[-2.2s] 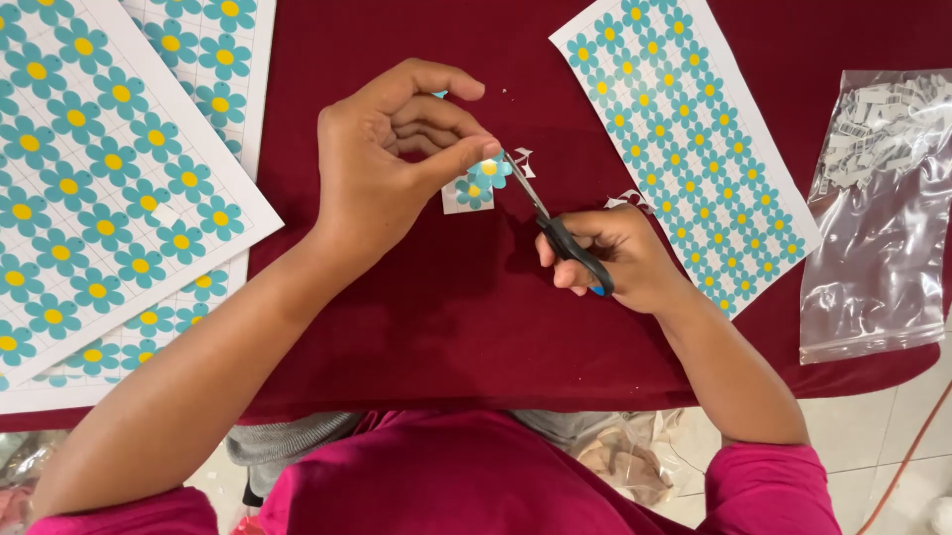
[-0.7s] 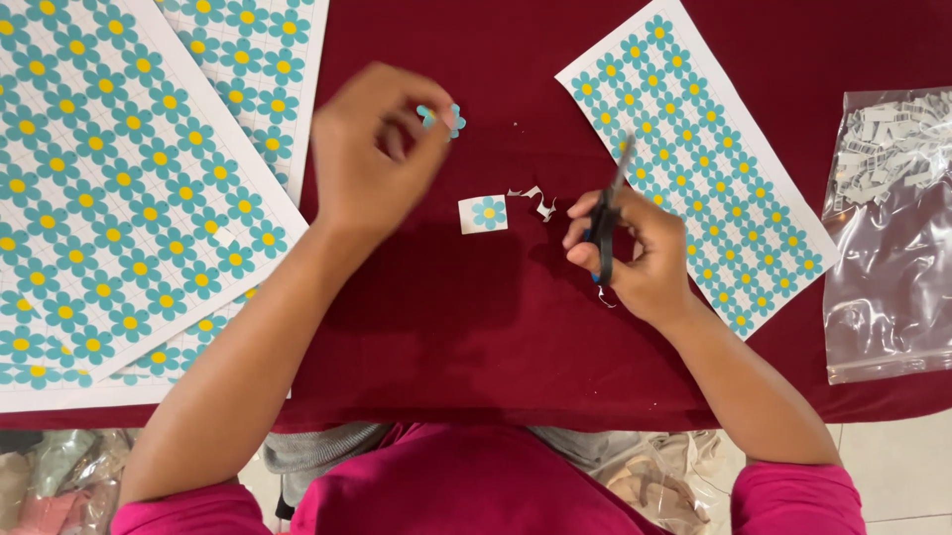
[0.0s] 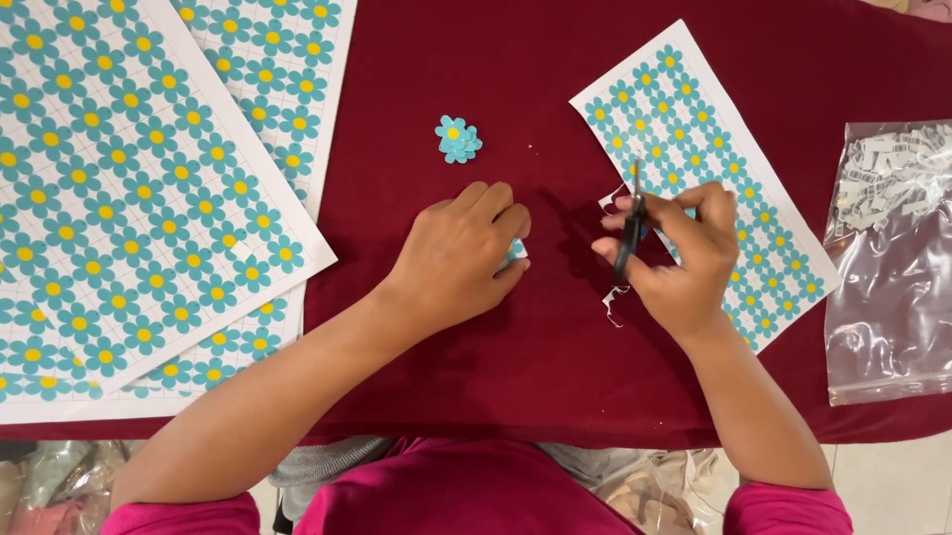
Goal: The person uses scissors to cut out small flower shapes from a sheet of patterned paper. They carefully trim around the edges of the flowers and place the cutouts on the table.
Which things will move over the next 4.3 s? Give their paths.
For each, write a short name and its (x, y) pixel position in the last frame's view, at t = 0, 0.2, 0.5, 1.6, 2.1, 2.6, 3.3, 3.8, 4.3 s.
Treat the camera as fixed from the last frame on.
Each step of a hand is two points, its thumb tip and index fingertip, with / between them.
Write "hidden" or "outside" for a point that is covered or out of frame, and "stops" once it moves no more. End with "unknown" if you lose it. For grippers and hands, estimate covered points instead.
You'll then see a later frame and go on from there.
black and blue scissors: (632, 227) (615, 236) (608, 242) (578, 274) (574, 276) (574, 273) (586, 283) stops
white paper square with blue flower: (515, 250) (507, 249) (511, 249) (541, 227) (542, 232) (533, 226) stops
left hand: (515, 259)/(513, 225) (515, 279)/(513, 210) (503, 266)/(502, 232) (548, 234)/(557, 245) (548, 238)/(561, 244) (544, 234)/(537, 249) (540, 237)/(512, 251) (541, 237)/(518, 259) (540, 228)/(517, 253)
right hand: (595, 238)/(621, 205) (592, 237)/(610, 201) (584, 249)/(596, 221) (558, 330)/(562, 308) (547, 326)/(549, 303) (556, 320)/(557, 299) (571, 331)/(568, 303) (587, 332)/(578, 303) (584, 330)/(582, 307)

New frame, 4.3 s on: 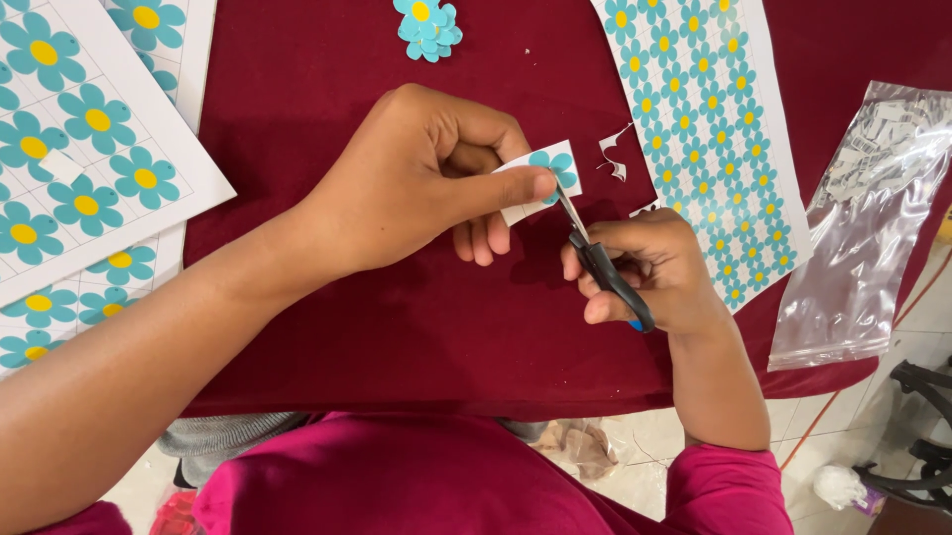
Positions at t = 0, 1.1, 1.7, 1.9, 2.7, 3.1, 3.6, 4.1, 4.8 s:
black and blue scissors: (589, 253) (596, 274) (594, 268) (600, 277) (581, 261) (580, 260) (581, 256) (579, 248) (575, 229)
white paper square with blue flower: (541, 178) (563, 224) (564, 224) (564, 233) (566, 220) (567, 219) (568, 215) (560, 207) (544, 177)
left hand: (559, 187)/(520, 218) (579, 241)/(556, 289) (570, 209)/(537, 254) (571, 223)/(537, 268) (564, 212)/(536, 270) (564, 210)/(539, 268) (563, 205)/(539, 250) (565, 198)/(531, 238) (558, 180)/(536, 168)
right hand: (582, 316)/(573, 279) (613, 341)/(553, 297) (611, 331)/(549, 293) (623, 336)/(547, 302) (582, 320)/(531, 280) (574, 318)/(548, 277) (574, 315)/(546, 279) (573, 308)/(546, 272) (561, 282)/(545, 257)

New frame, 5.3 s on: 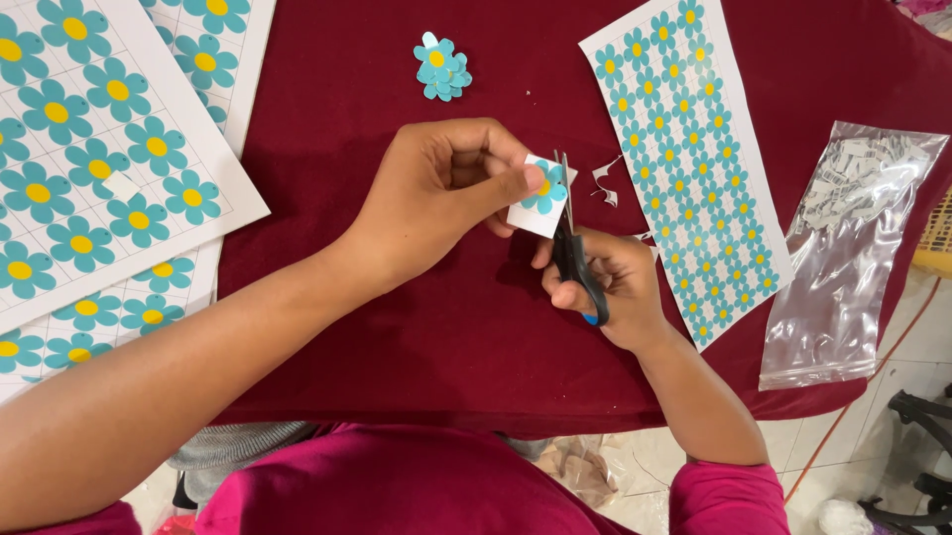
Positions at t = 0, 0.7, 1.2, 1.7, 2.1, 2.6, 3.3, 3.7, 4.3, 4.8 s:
white paper square with blue flower: (541, 193) (554, 217) (555, 215) (537, 206) (524, 194) (536, 158) (542, 181) (542, 180) (535, 171) (535, 171)
left hand: (543, 177)/(538, 185) (557, 203)/(545, 216) (556, 207)/(542, 215) (550, 185)/(533, 196) (545, 171)/(530, 175) (537, 165)/(521, 143) (549, 191)/(530, 175) (548, 191)/(533, 171) (547, 182)/(531, 147) (546, 179)/(542, 138)
right hand: (553, 291)/(541, 271) (564, 307)/(535, 267) (561, 303)/(544, 275) (559, 300)/(547, 278) (552, 305)/(544, 283) (549, 296)/(541, 274) (560, 309)/(538, 276) (561, 307)/(543, 278) (560, 308)/(548, 286) (556, 308)/(551, 287)

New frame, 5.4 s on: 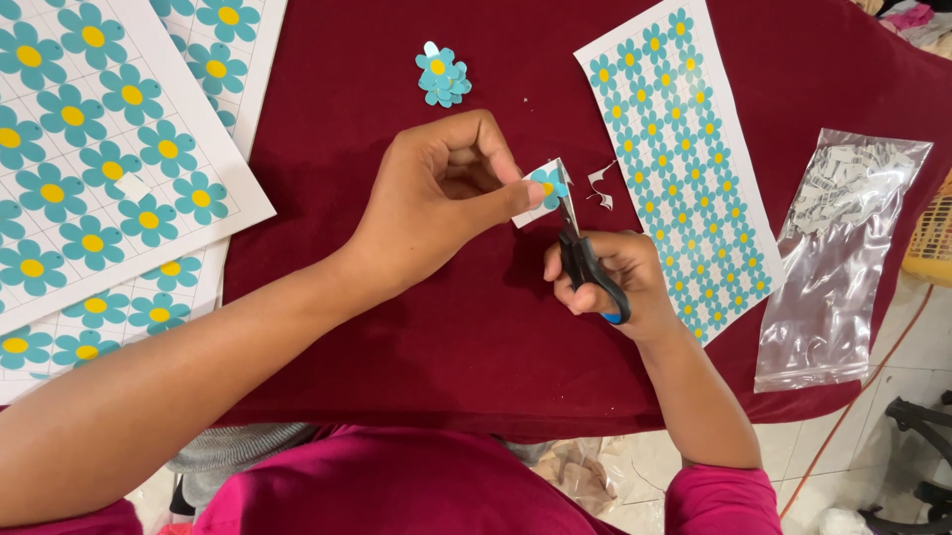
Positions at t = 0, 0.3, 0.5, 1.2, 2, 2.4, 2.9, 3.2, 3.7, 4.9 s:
black and blue scissors: (577, 248) (574, 255) (571, 257) (568, 266) (573, 279) (573, 267) (569, 262) stops
white paper square with blue flower: (544, 190) (546, 205) (548, 219) (545, 225) (555, 234) (549, 228) (533, 220) (524, 217) (528, 194) (527, 176)
left hand: (545, 188)/(507, 192) (552, 205)/(534, 192) (552, 207)/(528, 215) (552, 211)/(529, 224) (557, 226)/(533, 230) (555, 217)/(535, 224) (551, 199)/(531, 205) (544, 190)/(534, 195) (549, 207)/(532, 187) (544, 179)/(523, 147)
right hand: (577, 299)/(551, 279) (575, 308)/(539, 281) (569, 311)/(536, 282) (564, 317)/(534, 289) (560, 320)/(533, 280) (558, 308)/(544, 287) (557, 308)/(547, 287) (551, 310)/(545, 290) (555, 299)/(539, 275) (567, 315)/(539, 283)

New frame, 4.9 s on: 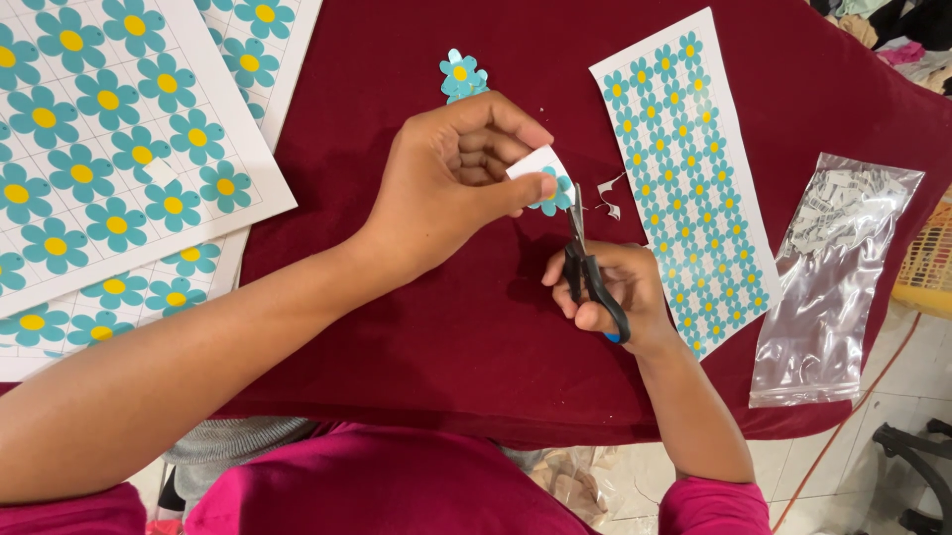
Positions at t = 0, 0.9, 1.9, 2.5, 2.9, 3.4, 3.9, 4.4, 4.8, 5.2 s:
black and blue scissors: (580, 263) (584, 254) (571, 265) (565, 269) (568, 266) (593, 247) (590, 257) (586, 263) (579, 256) (581, 254)
white paper square with blue flower: (546, 180) (550, 184) (540, 191) (538, 207) (540, 204) (568, 199) (565, 223) (558, 229) (553, 223) (557, 218)
left hand: (562, 184)/(544, 152) (564, 191)/(546, 159) (557, 165)/(531, 165) (559, 181)/(532, 179) (561, 176)/(533, 178) (554, 212)/(559, 179) (569, 212)/(548, 214) (568, 217)/(545, 224) (565, 207)/(540, 218) (566, 204)/(543, 214)
right hand: (578, 317)/(548, 287) (577, 305)/(555, 282) (561, 320)/(555, 296) (560, 326)/(547, 300) (562, 324)/(552, 299) (592, 298)/(562, 273) (600, 312)/(552, 286) (606, 316)/(553, 292) (577, 304)/(544, 276) (583, 305)/(547, 276)

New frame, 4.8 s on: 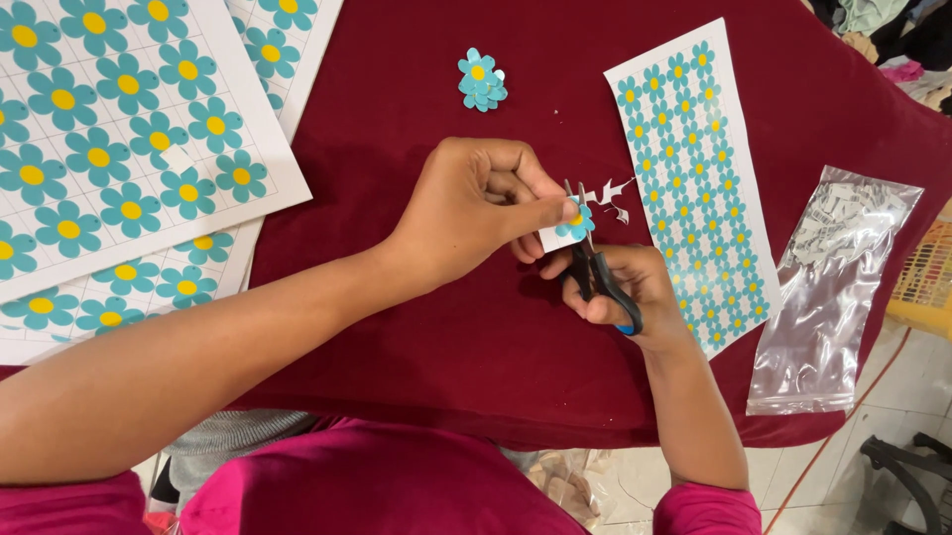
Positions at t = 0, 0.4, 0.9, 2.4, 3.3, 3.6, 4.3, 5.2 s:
white paper square with blue flower: (568, 224) (574, 219) (578, 219) (566, 189) (566, 178) (565, 176) (572, 167) (574, 186)
left hand: (582, 209)/(556, 218) (583, 206)/(560, 215) (582, 210)/(566, 214) (574, 171)/(559, 151) (576, 201)/(587, 148) (575, 200)/(585, 145) (566, 164)/(555, 148) (574, 180)/(562, 180)

